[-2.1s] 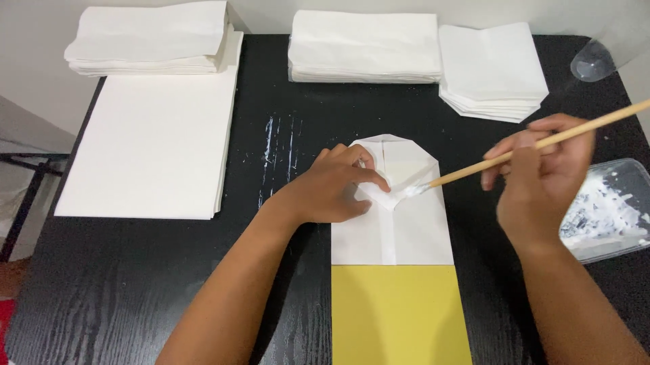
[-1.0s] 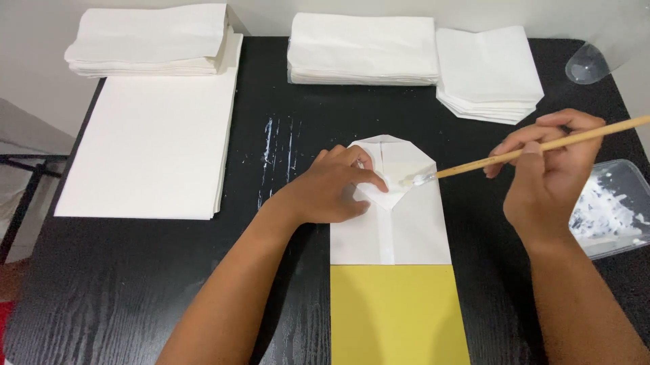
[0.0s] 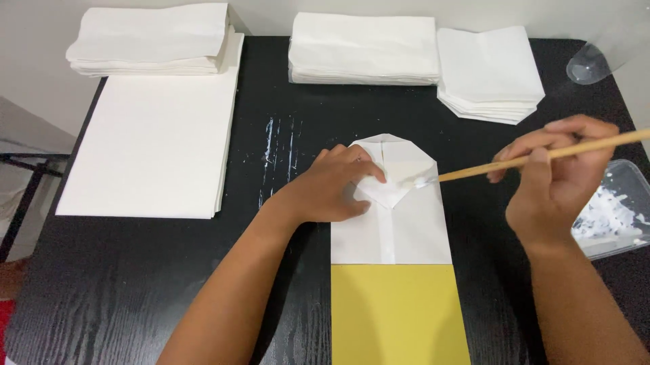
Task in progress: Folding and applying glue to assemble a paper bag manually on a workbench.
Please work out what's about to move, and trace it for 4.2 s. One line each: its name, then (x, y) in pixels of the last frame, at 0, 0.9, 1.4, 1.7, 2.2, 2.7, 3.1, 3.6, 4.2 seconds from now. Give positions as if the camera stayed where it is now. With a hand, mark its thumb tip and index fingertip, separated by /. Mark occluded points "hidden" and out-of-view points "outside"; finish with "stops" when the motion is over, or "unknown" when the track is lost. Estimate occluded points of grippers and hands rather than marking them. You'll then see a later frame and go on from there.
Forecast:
wooden glue brush: (548, 155) (525, 159) outside outside outside (644, 160) (628, 177) stops
left hand: (363, 203)/(383, 187) (365, 205)/(384, 186) (367, 207)/(381, 178) (374, 202)/(389, 170) (369, 197)/(384, 161) (367, 190)/(374, 157) (359, 188)/(366, 159) (359, 184)/(364, 164) (376, 197)/(381, 175)
right hand: (541, 142)/(557, 136) (510, 150)/(524, 142) outside outside outside unknown

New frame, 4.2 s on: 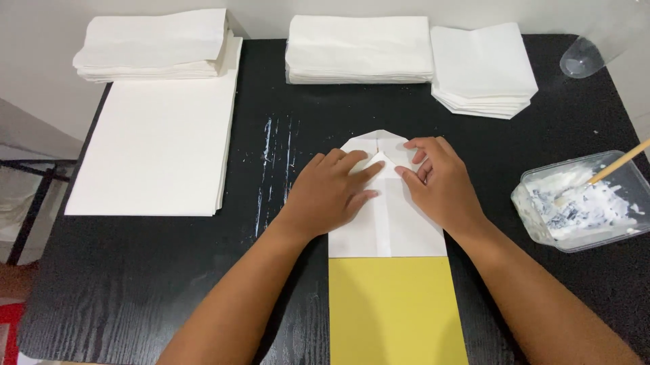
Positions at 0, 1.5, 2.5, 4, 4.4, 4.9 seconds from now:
left hand: (373, 190)/(378, 169) (366, 197)/(359, 177) (393, 206)/(387, 160) (373, 194)/(367, 151) (391, 212)/(381, 148) (392, 218)/(388, 172)
right hand: (401, 169)/(407, 147) (402, 182)/(399, 174) (411, 179)/(403, 173) (412, 189)/(385, 168) (412, 191)/(392, 171) (409, 187)/(394, 174)

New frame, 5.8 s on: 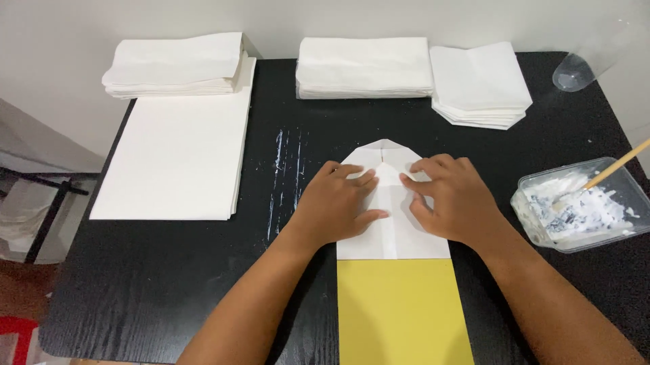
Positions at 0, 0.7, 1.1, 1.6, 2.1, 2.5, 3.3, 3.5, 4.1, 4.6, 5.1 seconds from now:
wooden glue brush: (610, 169) (610, 169) outside outside outside outside outside outside outside outside (512, 139)
white paper bag: (391, 204) (394, 208) (399, 213) (398, 213) (397, 213) (393, 214) (398, 231) (396, 232) (402, 232) (397, 226) (392, 221)
yellow cardboard template: (400, 311) (400, 311) (400, 311) (400, 311) (400, 311) (400, 311) (410, 322) (409, 323) (405, 322) stops
left hand: (385, 214)/(375, 184) (380, 202)/(369, 172) (372, 202)/(374, 172) (370, 203)/(373, 172) (369, 202)/(372, 170) (372, 209)/(352, 152) (378, 229)/(360, 159) (377, 230)/(360, 162) (400, 228)/(391, 183) (416, 227)/(409, 178) (416, 225)/(403, 174)
right hand: (416, 195)/(404, 186) outside (641, 144)/(630, 152) outside outside outside outside outside outside outside/(648, 118) (522, 137)/(535, 124)

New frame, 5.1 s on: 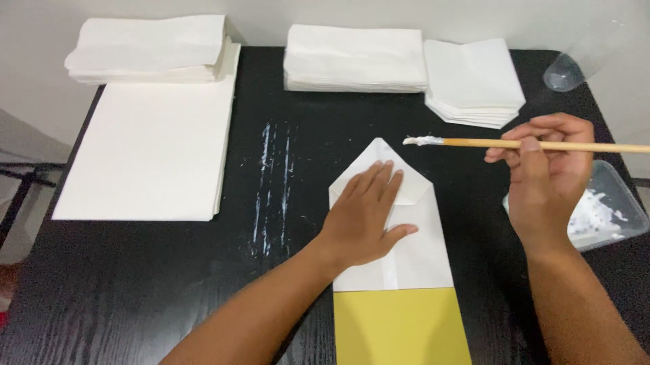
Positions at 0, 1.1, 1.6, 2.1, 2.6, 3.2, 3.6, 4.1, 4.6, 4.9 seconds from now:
wooden glue brush: (533, 145) (465, 131) (470, 134) (469, 112) (478, 111) (484, 121) (482, 123) (484, 121) (477, 128) (481, 126)
right hand: (526, 138)/(540, 125) (434, 127)/(442, 120) (424, 135)/(429, 126) (430, 115)/(439, 108) (443, 108)/(454, 107) (456, 115)/(464, 109) (449, 118)/(459, 111) (447, 118)/(456, 111) (445, 124)/(455, 117) (439, 123)/(448, 117)

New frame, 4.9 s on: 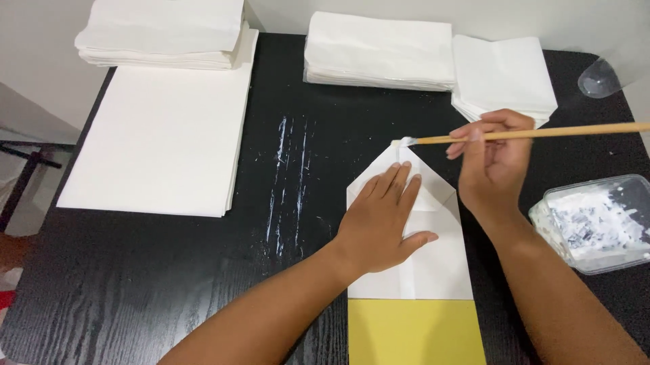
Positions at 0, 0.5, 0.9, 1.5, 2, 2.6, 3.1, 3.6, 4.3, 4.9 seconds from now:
wooden glue brush: (523, 134) (530, 135) (530, 136) (541, 140) (546, 144) (557, 153) (517, 142) (535, 134) (542, 139) (557, 139)
right hand: (475, 127)/(486, 122) (485, 129)/(494, 123) (477, 131)/(485, 123) (494, 131)/(502, 124) (488, 139)/(471, 141) (502, 144)/(502, 134) (463, 142)/(466, 128) (478, 129)/(485, 120) (486, 137)/(491, 127) (496, 140)/(496, 129)

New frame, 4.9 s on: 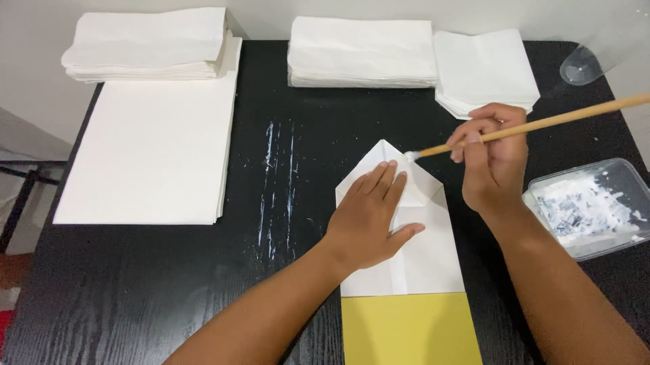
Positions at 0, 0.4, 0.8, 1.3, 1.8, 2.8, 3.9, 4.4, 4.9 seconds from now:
wooden glue brush: (526, 128) (512, 132) (513, 120) (606, 121) outside (628, 192) stops
white paper bag: (395, 224) (396, 224) (395, 223) (397, 227) (401, 233) (399, 228) (389, 233) stops
yellow cardboard template: (407, 330) (407, 330) (407, 330) (407, 330) (407, 330) (407, 330) (401, 348) stops
left hand: (420, 227)/(404, 176) (420, 228)/(403, 178) (421, 228)/(403, 179) (421, 228)/(405, 175) (423, 228)/(411, 176) (382, 198)/(360, 160) (377, 180)/(372, 162) (375, 176)/(375, 160) (374, 175)/(378, 159)
right hand: (474, 132)/(474, 121) (474, 128)/(480, 119) (465, 118)/(469, 110) (593, 96)/(600, 72) outside (403, 198)/(419, 148) (395, 179)/(399, 155) (397, 172)/(401, 152) (400, 175)/(398, 159)

